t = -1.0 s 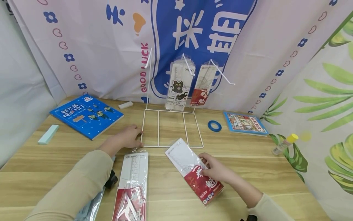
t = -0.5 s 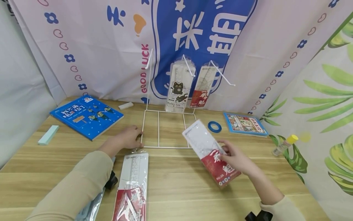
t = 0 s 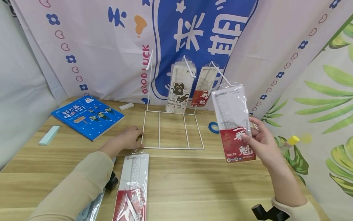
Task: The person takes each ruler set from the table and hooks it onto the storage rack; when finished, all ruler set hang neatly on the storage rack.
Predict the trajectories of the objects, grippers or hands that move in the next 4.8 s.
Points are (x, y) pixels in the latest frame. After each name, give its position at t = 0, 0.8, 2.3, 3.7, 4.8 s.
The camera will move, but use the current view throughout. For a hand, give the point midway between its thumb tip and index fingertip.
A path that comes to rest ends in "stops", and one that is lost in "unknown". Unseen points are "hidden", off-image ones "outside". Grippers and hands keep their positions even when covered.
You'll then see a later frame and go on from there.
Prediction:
red and white ruler set: (233, 124) (237, 124) (209, 90) stops
right hand: (238, 126) (240, 123) (213, 109) (197, 142) (197, 143)

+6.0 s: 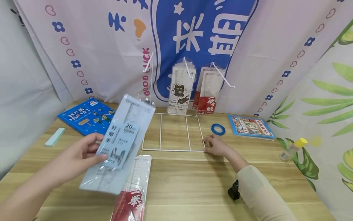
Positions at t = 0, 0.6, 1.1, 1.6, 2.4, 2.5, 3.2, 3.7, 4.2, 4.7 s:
light blue ruler set: (119, 144) (131, 117) (137, 111) (145, 93) (151, 82) stops
red and white ruler set: (133, 192) (133, 192) (133, 192) (133, 192) (133, 192) (133, 192) (133, 193) (133, 186) (131, 186) (152, 145)
left hand: (104, 148) (118, 124) (125, 118) (133, 103) (128, 114) (127, 122) (130, 194) (127, 184) (125, 178) (140, 144)

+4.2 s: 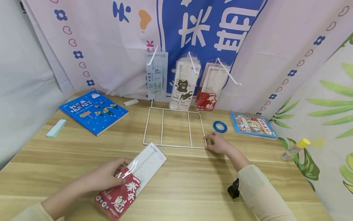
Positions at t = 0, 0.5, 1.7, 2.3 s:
red and white ruler set: (132, 180) (153, 140) (204, 104) (203, 107)
left hand: (126, 173) (142, 140) (188, 101) (189, 105)

